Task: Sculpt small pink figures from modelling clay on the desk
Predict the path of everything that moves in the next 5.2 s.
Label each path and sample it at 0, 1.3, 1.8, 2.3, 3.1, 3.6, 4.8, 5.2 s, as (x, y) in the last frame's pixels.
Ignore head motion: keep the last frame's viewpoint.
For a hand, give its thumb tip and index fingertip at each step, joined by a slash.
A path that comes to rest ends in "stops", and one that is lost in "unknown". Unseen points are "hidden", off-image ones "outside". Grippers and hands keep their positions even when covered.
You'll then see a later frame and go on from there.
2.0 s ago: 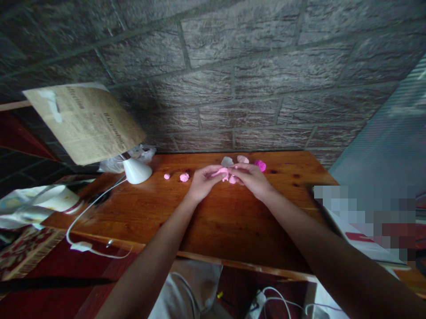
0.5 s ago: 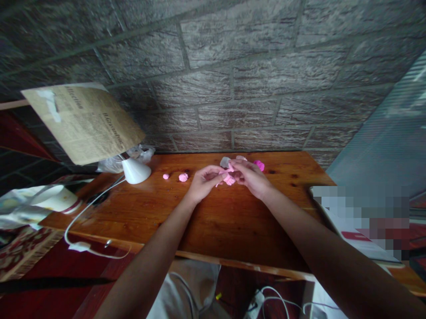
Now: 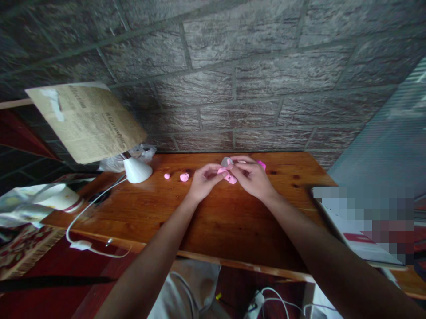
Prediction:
right hand: (229, 166)/(226, 174) (228, 168)/(221, 176) (228, 168)/(220, 173) (229, 167)/(223, 177) (231, 166)/(226, 167) (231, 165)/(227, 164) (228, 167)/(228, 161) (228, 167)/(229, 160)

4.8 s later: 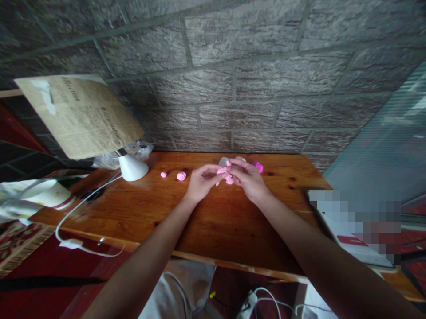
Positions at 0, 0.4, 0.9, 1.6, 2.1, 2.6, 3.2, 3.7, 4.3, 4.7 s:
right hand: (225, 167)/(225, 161) (226, 168)/(227, 160) (225, 169)/(227, 160) (233, 164)/(234, 160) (233, 161)/(231, 161) (226, 173)/(225, 165) (227, 171)/(226, 164) (229, 164)/(226, 165) (227, 167)/(224, 166) (225, 167)/(225, 167)

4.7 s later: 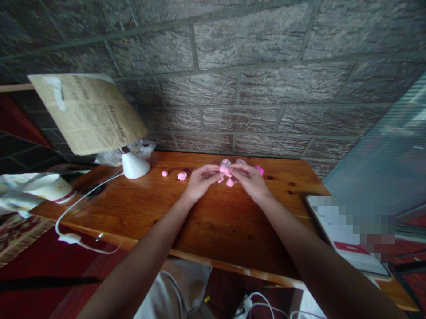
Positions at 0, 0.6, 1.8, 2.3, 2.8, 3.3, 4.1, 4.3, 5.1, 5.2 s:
pink clay figure body with limbs: (225, 171) (221, 174) (208, 189) (208, 199) (208, 199) (209, 196) (208, 192) (213, 192) (209, 182) (209, 182)
small pink clay ball: (164, 174) (164, 174) (200, 170) (218, 176) (230, 166) (229, 169) (223, 172) stops
left hand: (224, 176)/(222, 170) (225, 177)/(222, 173) (208, 173)/(203, 161) (223, 184)/(221, 167) (211, 212)/(219, 187) (214, 202)/(218, 190) (214, 187)/(217, 184) (216, 197)/(219, 185) (214, 185)/(216, 178) (214, 185)/(214, 177)
right hand: (226, 169)/(226, 169) (221, 175)/(222, 172) (218, 183)/(216, 179) (218, 176)/(219, 169) (232, 165)/(230, 162) (232, 167)/(230, 162) (228, 171)/(226, 167) stops

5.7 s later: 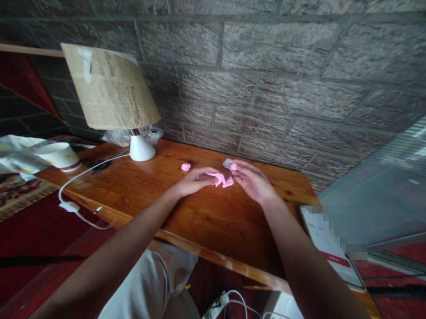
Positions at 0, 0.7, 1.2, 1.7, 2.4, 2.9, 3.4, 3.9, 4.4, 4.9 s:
pink clay figure body with limbs: (220, 178) (220, 178) (220, 178) (219, 178) (219, 178) (218, 177) (218, 177) (217, 179) (214, 171) (218, 174)
small pink clay ball: (234, 167) (225, 170) (224, 170) (226, 168) (224, 170) (225, 168) (223, 170) (221, 171) (217, 163) (215, 164)
left hand: (218, 182)/(221, 176) (219, 179)/(221, 171) (220, 178)/(222, 175) (221, 182)/(222, 179) (220, 183)/(222, 177) (219, 180)/(221, 175) (220, 182)/(221, 177) (220, 183)/(221, 178) (215, 175)/(214, 162) (216, 175)/(215, 162)
right hand: (236, 168)/(235, 162) (226, 173)/(225, 168) (225, 172)/(224, 168) (226, 171)/(225, 167) (225, 172)/(224, 168) (226, 171)/(223, 167) (224, 173)/(222, 168) (223, 175)/(220, 170) (230, 175)/(230, 172) (229, 179)/(226, 173)

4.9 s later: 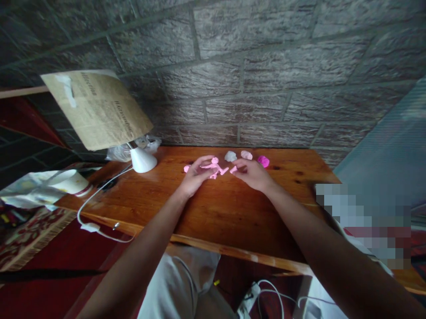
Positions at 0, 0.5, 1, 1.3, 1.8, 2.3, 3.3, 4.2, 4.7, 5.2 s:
flattened pink clay piece: (234, 169) (233, 164) (233, 164) (231, 164) (230, 166) (229, 167) (227, 168) (228, 166) (228, 165) (226, 161)
right hand: (233, 173)/(229, 167) (230, 162)/(230, 160) (230, 162)/(231, 157) (231, 161)/(230, 159) (230, 164)/(229, 160) (229, 165)/(227, 162) (229, 166)/(227, 162) (230, 162)/(229, 160) (229, 163)/(227, 157) (223, 174)/(223, 153)

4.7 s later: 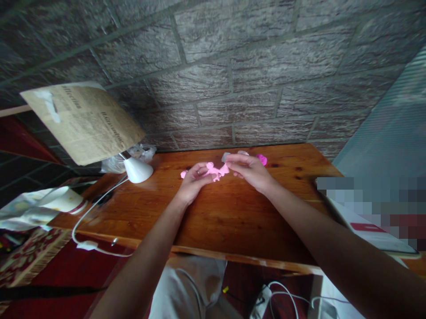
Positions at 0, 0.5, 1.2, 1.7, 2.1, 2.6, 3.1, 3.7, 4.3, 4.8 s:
right hand: (226, 165)/(223, 159) (221, 177)/(218, 156) (220, 177)/(219, 158) (220, 176)/(220, 158) (221, 175)/(219, 160) (221, 175)/(218, 161) (220, 174)/(216, 165) (221, 173)/(221, 158) (232, 161)/(232, 164) (231, 164)/(230, 167)

